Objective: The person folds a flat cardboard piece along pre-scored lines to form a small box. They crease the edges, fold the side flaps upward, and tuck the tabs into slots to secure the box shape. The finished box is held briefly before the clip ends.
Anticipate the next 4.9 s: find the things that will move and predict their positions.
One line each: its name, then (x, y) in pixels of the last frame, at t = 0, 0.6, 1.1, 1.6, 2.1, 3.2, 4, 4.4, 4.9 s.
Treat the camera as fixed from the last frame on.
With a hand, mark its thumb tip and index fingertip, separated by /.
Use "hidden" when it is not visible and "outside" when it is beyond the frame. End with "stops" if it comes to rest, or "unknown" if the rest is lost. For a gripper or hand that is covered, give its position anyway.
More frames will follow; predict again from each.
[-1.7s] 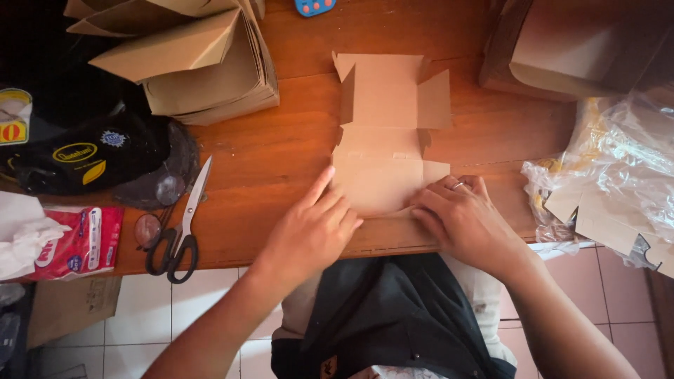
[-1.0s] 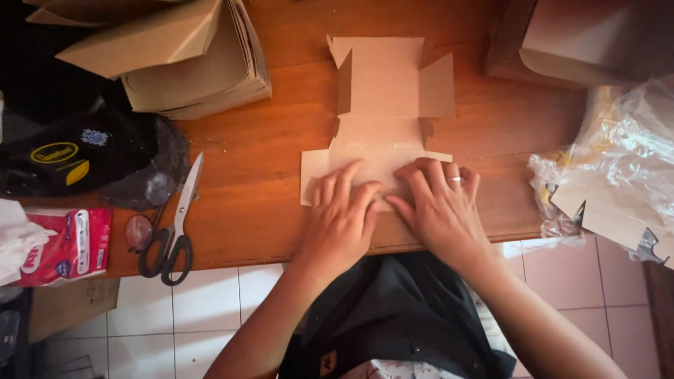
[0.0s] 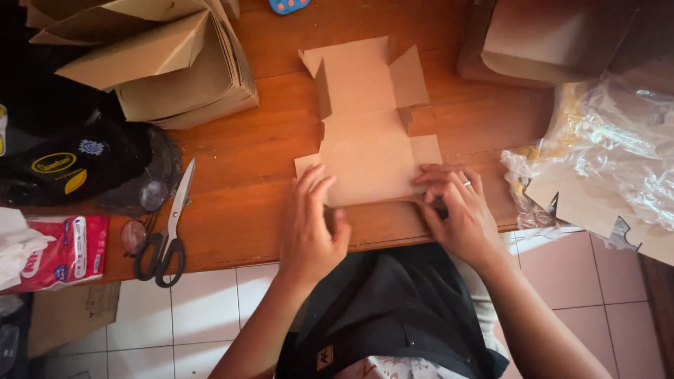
brown cardboard box blank: (364, 126) (376, 176) (376, 167) (372, 172) (376, 172) (362, 157) (367, 125) (367, 120) (368, 120)
left hand: (340, 212)/(333, 175) (312, 223)/(328, 219) (323, 195)/(318, 204) (369, 247)/(355, 231) (378, 224)/(384, 216) (306, 203)/(328, 186) (336, 160)/(290, 117) (362, 164)/(351, 125) (362, 166)/(350, 127)
right hand: (411, 203)/(428, 202) (457, 192)/(416, 181) (462, 172)/(437, 158) (394, 278)/(388, 228) (407, 232)/(411, 225) (428, 230)/(418, 177) (403, 159)/(438, 144) (396, 163)/(443, 136) (394, 162)/(442, 132)

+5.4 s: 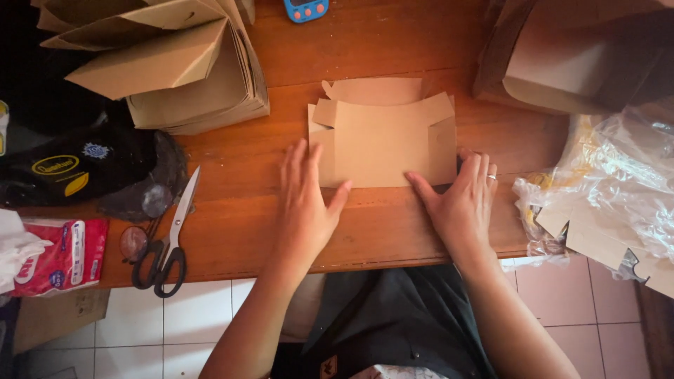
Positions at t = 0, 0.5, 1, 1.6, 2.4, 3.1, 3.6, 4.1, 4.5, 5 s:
brown cardboard box blank: (383, 137) (383, 136) (381, 137) (371, 157) (393, 202) (389, 195) (389, 203) (384, 211) (381, 211) (380, 215)
left hand: (348, 187)/(318, 145) (328, 174)/(326, 144) (329, 181)/(324, 139) (298, 190)/(324, 186) (337, 169)/(329, 150) (345, 144)/(322, 89) (342, 139)/(344, 103) (338, 146)/(345, 112) (332, 144)/(343, 116) (341, 147)/(341, 122)
right hand: (406, 182)/(458, 156) (407, 182)/(457, 156) (410, 180)/(458, 156) (449, 208)/(442, 200) (432, 154)/(453, 114) (419, 129)/(434, 84) (417, 131)/(430, 90) (418, 142)/(428, 108) (410, 144)/(428, 111) (415, 140)/(431, 103)

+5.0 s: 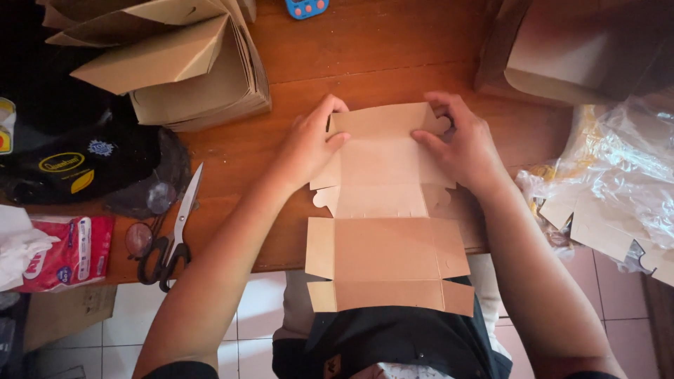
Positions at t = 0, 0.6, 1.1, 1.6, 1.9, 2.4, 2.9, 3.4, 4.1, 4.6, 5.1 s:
brown cardboard box blank: (382, 208) (384, 226) (385, 224) (391, 223) (400, 228) (390, 214) (393, 201) (391, 213) (393, 231) (396, 237) (407, 216)
left hand: (343, 141)/(343, 116) (345, 163)/(359, 151) (363, 191)/(361, 151) (345, 177)/(327, 148) (344, 159)/(352, 144) (365, 171)/(344, 146) (353, 183)/(331, 183) (335, 169)/(345, 155) (318, 200)/(348, 201) (401, 220)/(407, 192) (333, 200)/(311, 157)
right hand: (417, 133)/(432, 96) (423, 156)/(419, 157) (406, 181)/(403, 155) (422, 164)/(442, 121) (434, 153)/(449, 125) (433, 142)/(442, 120) (434, 167)/(441, 169) (425, 164)/(420, 159) (457, 211)/(427, 191) (449, 227)/(404, 185) (464, 163)/(447, 139)

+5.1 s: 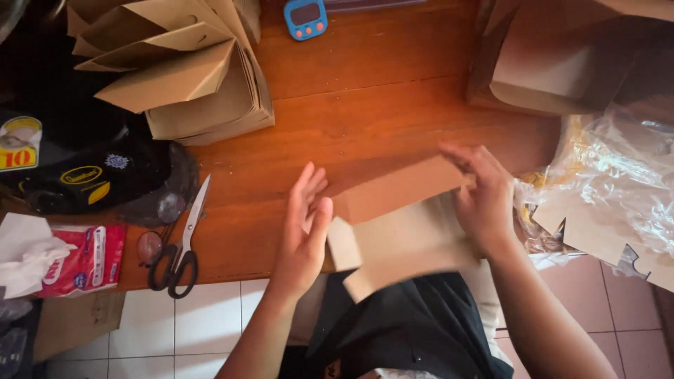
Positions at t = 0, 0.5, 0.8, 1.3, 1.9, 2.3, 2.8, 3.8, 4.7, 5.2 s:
brown cardboard box blank: (400, 221) (394, 197) (402, 196) (412, 205) (405, 207) (401, 203) (368, 193) (364, 181) (371, 202) (427, 187)
left hand: (329, 205)/(310, 166) (347, 194)/(330, 160) (366, 213)/(350, 175) (365, 215)/(350, 176) (363, 231)/(356, 199) (360, 224)/(348, 196) (334, 206)/(319, 181) (410, 228)/(413, 206) (375, 164)/(375, 200) (431, 149)/(428, 188)
right hand: (455, 171)/(438, 148) (443, 167)/(450, 151) (429, 178)/(438, 168) (437, 173)/(445, 180) (443, 172)/(453, 169) (448, 174)/(454, 163) (438, 189)/(419, 173) (425, 185)/(424, 166) (415, 228)/(415, 189) (481, 235)/(469, 193)

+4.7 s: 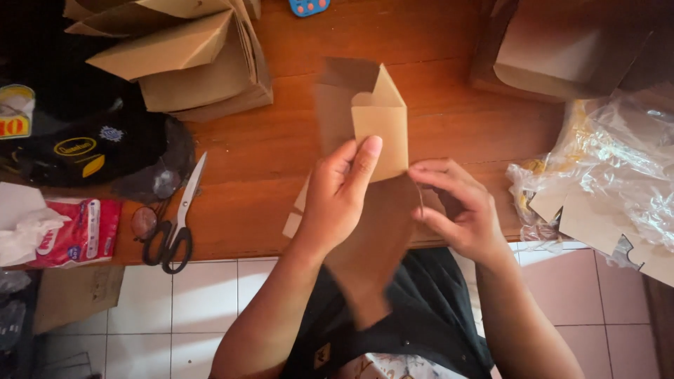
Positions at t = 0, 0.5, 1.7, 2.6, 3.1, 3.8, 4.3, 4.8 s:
brown cardboard box blank: (369, 184) (426, 170) (370, 190) (364, 192) (345, 180) (343, 181) (342, 177) (343, 169)
left hand: (373, 144)/(373, 181) (431, 130)/(427, 170) (389, 196)/(404, 186) (394, 211)/(398, 209) (385, 212)/(386, 200) (376, 207)/(375, 204) (382, 204)/(380, 200) (381, 201)/(381, 193)
right hand: (412, 212)/(413, 172) (477, 220)/(468, 177) (406, 187)/(416, 164) (410, 202)/(416, 189) (438, 160)/(430, 185) (399, 190)/(400, 169) (399, 192)/(411, 166) (403, 191)/(411, 166)

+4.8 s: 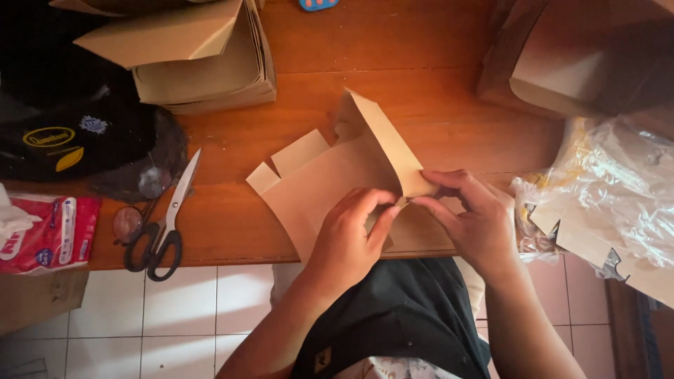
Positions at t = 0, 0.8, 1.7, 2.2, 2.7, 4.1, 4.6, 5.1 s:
brown cardboard box blank: (356, 174) (352, 171) (363, 163) (375, 118) (356, 187) (363, 211) (359, 203) (355, 199)
left hand: (396, 209)/(396, 201) (386, 208)/(409, 205) (394, 231)/(396, 232) (347, 200)/(386, 172) (407, 182)/(410, 191) (403, 218)/(401, 189) (404, 228)/(402, 194) (415, 231)/(401, 198)
right hand: (416, 199)/(427, 175) (410, 203)/(411, 186) (474, 154)/(451, 146) (477, 178)/(486, 159) (432, 226)/(433, 183) (436, 215)/(459, 209) (425, 214)/(450, 210) (424, 217)/(447, 211)

